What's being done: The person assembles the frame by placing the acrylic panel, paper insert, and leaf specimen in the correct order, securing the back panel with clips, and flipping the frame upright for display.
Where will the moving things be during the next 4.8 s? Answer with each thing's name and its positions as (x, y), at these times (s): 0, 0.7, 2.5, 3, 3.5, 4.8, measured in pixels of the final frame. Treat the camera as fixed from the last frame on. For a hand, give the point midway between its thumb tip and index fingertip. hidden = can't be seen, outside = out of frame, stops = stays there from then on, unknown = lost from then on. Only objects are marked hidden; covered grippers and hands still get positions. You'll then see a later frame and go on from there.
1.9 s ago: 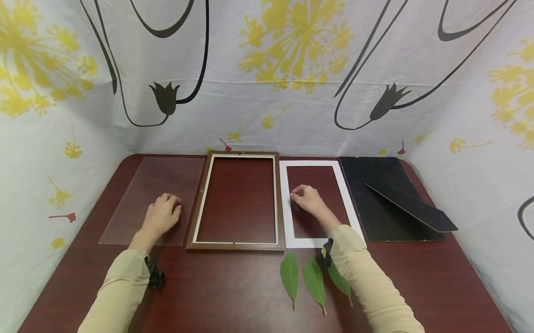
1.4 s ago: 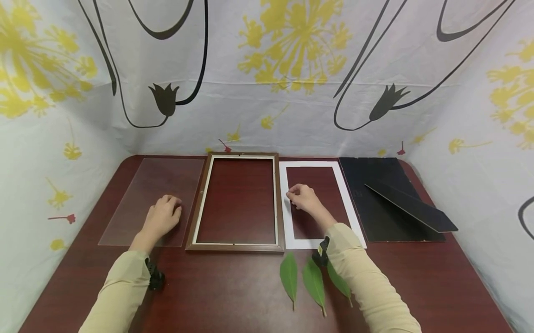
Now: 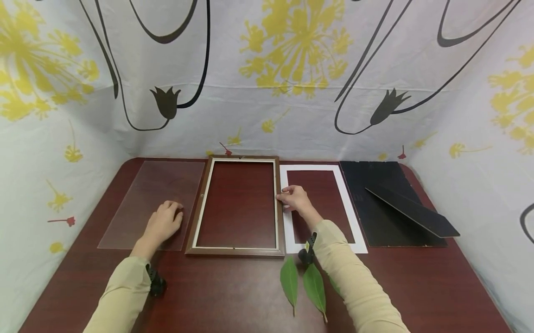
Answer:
left hand: (187, 210) (181, 209) (132, 213) (122, 219) (121, 218) (114, 210)

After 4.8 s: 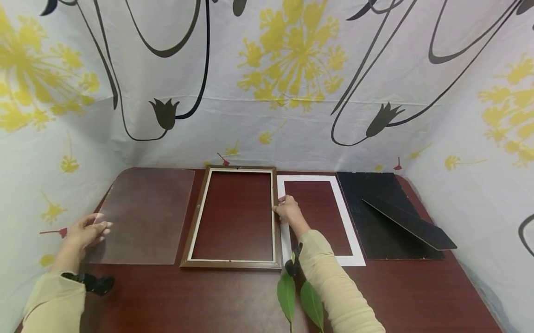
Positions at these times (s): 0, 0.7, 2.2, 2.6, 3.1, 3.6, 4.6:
clear acrylic panel: (143, 214) (142, 213) (179, 210) (190, 211) (202, 210) (214, 209) (231, 209)
left hand: (110, 220) (107, 218) (150, 213) (160, 215) (172, 214) (183, 212) (199, 214)

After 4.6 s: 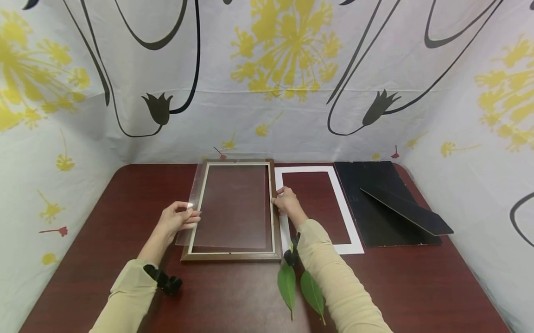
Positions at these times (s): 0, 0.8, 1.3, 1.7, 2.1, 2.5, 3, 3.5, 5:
left hand: (197, 209) (203, 209) (204, 210) (204, 212) (204, 213) (205, 213) (205, 212) (203, 212) (198, 220)

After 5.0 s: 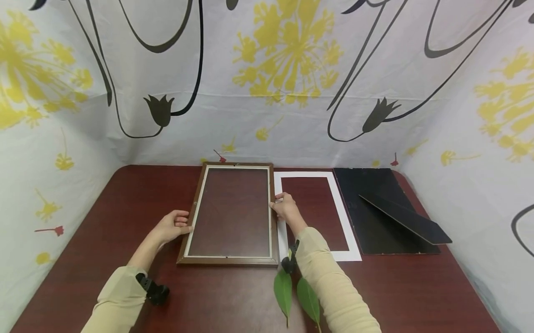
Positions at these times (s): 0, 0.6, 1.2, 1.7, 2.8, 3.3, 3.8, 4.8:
left hand: (196, 222) (196, 223) (196, 220) (197, 216) (196, 219) (196, 215) (198, 207) (197, 209)
right hand: (277, 201) (277, 200) (277, 200) (276, 201) (276, 200) (277, 200) (276, 201) (297, 205)

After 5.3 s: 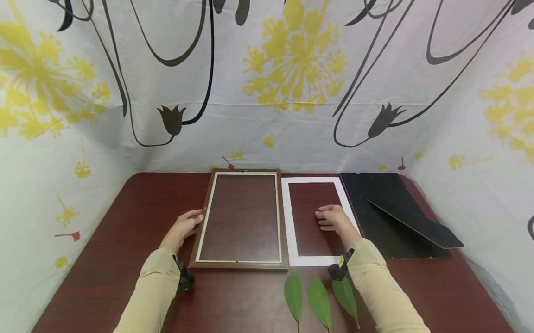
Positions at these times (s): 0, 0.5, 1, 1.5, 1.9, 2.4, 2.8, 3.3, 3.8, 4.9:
right hand: (322, 213) (345, 214) (356, 217) (356, 219) (356, 219) (357, 221) (356, 220) (359, 217) (358, 214) (361, 211)

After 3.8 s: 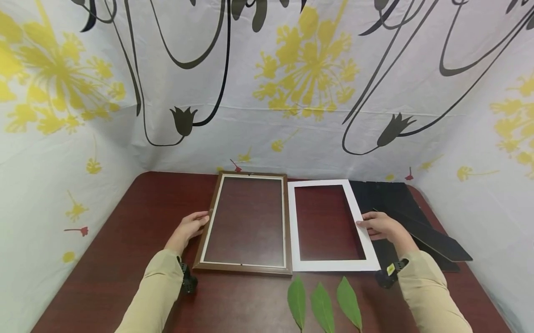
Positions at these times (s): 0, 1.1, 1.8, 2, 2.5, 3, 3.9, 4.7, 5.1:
white paper mat insert: (329, 225) (332, 222) (336, 220) (336, 219) (329, 218) (319, 219) (301, 220) (285, 220) (278, 218)
right hand: (365, 222) (369, 218) (376, 219) (375, 219) (368, 219) (357, 219) (339, 221) (324, 221) (317, 218)

